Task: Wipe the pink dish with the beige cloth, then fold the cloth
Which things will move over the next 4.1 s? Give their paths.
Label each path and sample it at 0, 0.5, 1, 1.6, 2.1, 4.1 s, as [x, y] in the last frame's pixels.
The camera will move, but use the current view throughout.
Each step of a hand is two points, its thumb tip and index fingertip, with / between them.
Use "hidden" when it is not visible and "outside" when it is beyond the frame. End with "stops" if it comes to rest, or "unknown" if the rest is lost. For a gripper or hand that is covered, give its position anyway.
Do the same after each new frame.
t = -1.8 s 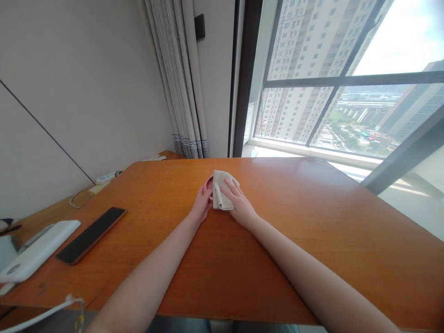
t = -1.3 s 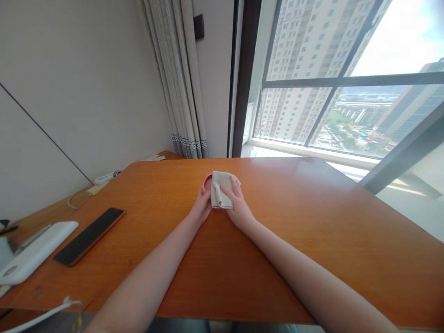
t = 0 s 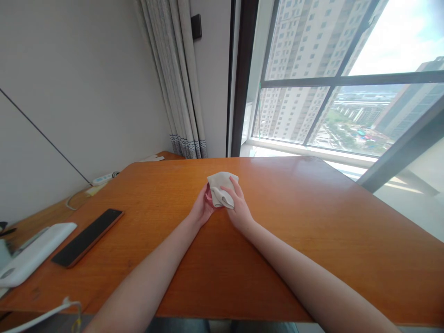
pink dish: [210, 195] [224, 204] [217, 198] [210, 193] [222, 207] [221, 192]
beige cloth: [222, 189] [228, 189] [226, 187] [222, 187] [228, 192] [252, 176]
left hand: [209, 184]/[217, 182] [217, 188]/[229, 187] [215, 187]/[219, 181] [208, 184]/[212, 177] [216, 189]/[225, 189] [213, 186]/[218, 183]
right hand: [225, 200]/[220, 189] [233, 193]/[227, 186] [228, 198]/[224, 188] [226, 199]/[221, 186] [232, 197]/[227, 194] [248, 186]/[243, 173]

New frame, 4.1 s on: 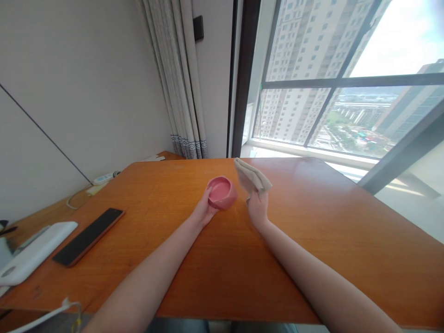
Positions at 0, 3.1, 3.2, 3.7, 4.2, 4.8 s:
beige cloth: [253, 177] [235, 185] [238, 185] [234, 183] [238, 184] [233, 185]
right hand: [249, 187]/[244, 173] [230, 194]/[229, 184] [232, 195]/[230, 184] [234, 191]/[230, 179] [233, 190]/[231, 184] [229, 193]/[229, 180]

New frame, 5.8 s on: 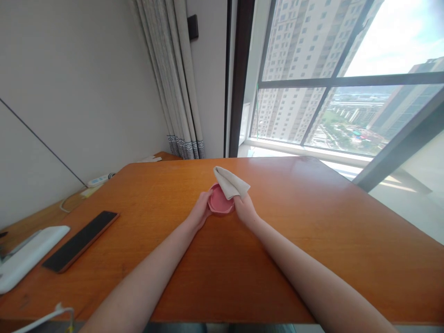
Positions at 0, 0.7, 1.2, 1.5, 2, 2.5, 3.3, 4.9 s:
pink dish: [221, 201] [220, 201] [203, 199] [219, 200] [212, 195] [217, 199] [215, 194] [224, 198]
beige cloth: [230, 183] [229, 186] [215, 192] [233, 182] [230, 192] [231, 189] [231, 199] [239, 189]
left hand: [215, 190]/[218, 189] [217, 192]/[220, 190] [202, 188]/[202, 185] [211, 193]/[213, 190] [205, 186]/[207, 185] [208, 188]/[211, 187] [210, 189]/[209, 186] [218, 193]/[218, 190]
right hand: [231, 191]/[227, 178] [230, 197]/[225, 181] [219, 205]/[216, 185] [231, 187]/[227, 183] [228, 189]/[224, 187] [231, 188]/[226, 187] [230, 189]/[225, 186] [236, 184]/[230, 185]

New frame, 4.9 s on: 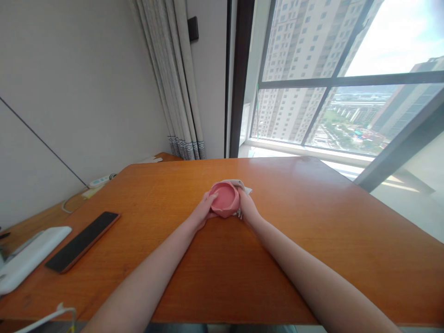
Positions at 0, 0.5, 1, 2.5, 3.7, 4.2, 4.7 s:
pink dish: [225, 199] [222, 198] [208, 190] [297, 188] stops
beige cloth: [240, 190] [239, 192] [222, 212] [229, 208] [218, 196] stops
left hand: [218, 194]/[219, 191] [216, 193]/[215, 189] [197, 188]/[200, 184] [226, 217]/[231, 217] [217, 210]/[221, 208] [215, 210]/[218, 209] [215, 211]/[216, 211]
right hand: [236, 184]/[230, 185] [235, 187]/[229, 185] [225, 195]/[231, 204] [313, 185]/[319, 181] [233, 210]/[230, 209] [236, 207]/[232, 208] [231, 211]/[231, 211]

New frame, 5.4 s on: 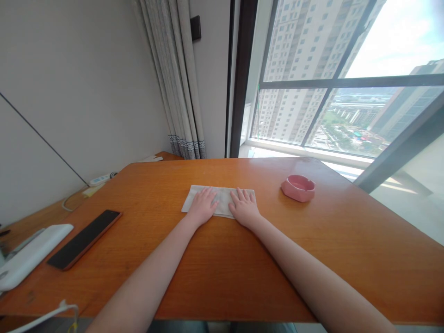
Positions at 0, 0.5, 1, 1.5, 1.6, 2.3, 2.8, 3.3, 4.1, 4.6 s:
beige cloth: [221, 201] [219, 202] [218, 197] [211, 196] [212, 196] [213, 197] [213, 197] [214, 197] [213, 200] [213, 201]
left hand: [216, 202]/[217, 195] [202, 195]/[199, 190] [197, 195]/[194, 196] [183, 192]/[182, 189] [182, 193]/[181, 191] [184, 194]/[181, 197] [184, 194]/[181, 198] [219, 212]/[222, 210] [221, 205]/[225, 199] [192, 194]/[189, 189]
right hand: [231, 202]/[232, 192] [231, 200]/[236, 189] [236, 196]/[236, 188] [230, 208]/[231, 196] [233, 209]/[232, 202] [239, 205]/[234, 206] [237, 208]/[232, 211] [236, 210]/[232, 210] [226, 200]/[228, 193] unknown

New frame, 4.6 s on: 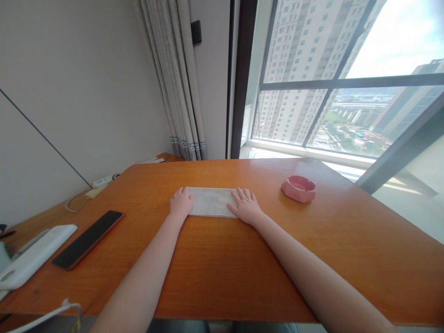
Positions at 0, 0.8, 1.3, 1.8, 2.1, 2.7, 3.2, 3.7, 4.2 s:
beige cloth: [214, 202] [211, 196] [213, 196] [213, 197] [219, 199] [271, 218] [328, 231] [333, 232] [333, 232]
left hand: [193, 195]/[190, 189] [186, 191]/[180, 183] [222, 204]/[229, 198] [226, 199]/[229, 191] [217, 201]/[216, 192] [218, 204]/[220, 195] stops

